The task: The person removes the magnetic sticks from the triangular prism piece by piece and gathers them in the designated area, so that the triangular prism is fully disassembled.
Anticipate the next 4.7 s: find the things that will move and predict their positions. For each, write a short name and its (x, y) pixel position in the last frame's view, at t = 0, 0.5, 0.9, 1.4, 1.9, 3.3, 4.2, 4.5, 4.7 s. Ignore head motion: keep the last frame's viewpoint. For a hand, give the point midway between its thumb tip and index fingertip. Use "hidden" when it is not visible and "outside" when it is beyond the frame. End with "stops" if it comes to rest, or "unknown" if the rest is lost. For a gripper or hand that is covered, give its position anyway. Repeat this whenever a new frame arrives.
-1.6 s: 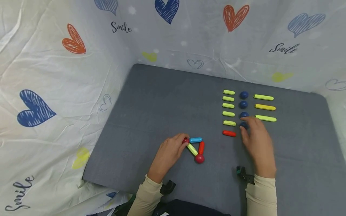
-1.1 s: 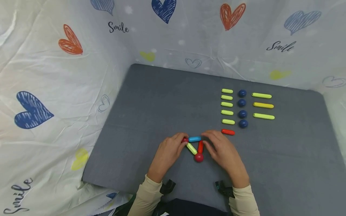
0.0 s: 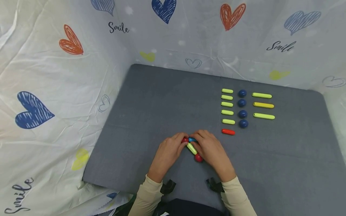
short blue magnetic stick: (194, 140) (193, 140) (194, 141) (201, 138) (227, 137) (229, 141) stops
right hand: (189, 141) (188, 141) (188, 141) (196, 139) (222, 137) (223, 141) (199, 156) stops

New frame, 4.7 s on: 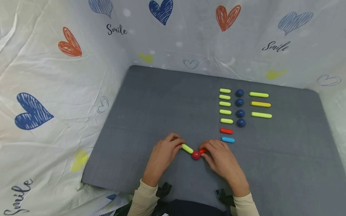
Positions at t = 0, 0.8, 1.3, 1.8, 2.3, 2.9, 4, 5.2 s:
short red magnetic stick: (204, 151) (206, 151) (206, 151) (206, 151) (211, 150) (226, 147) (228, 149) (228, 149)
right hand: (200, 154) (200, 153) (200, 152) (200, 152) (204, 151) (222, 148) (196, 150) (190, 151)

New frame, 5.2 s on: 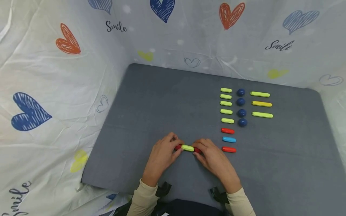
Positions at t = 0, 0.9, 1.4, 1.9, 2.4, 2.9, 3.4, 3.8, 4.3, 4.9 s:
short lime magnetic stick: (188, 148) (188, 148) (188, 148) (188, 147) (188, 147) (188, 147) (189, 149) (207, 150) (230, 158) (230, 161)
red magnetic ball: (198, 150) (244, 132) (245, 135) stops
right hand: (191, 152) (241, 132) (242, 135) (232, 132) (192, 144) (185, 150) (187, 151) (204, 153) (227, 160) (223, 157)

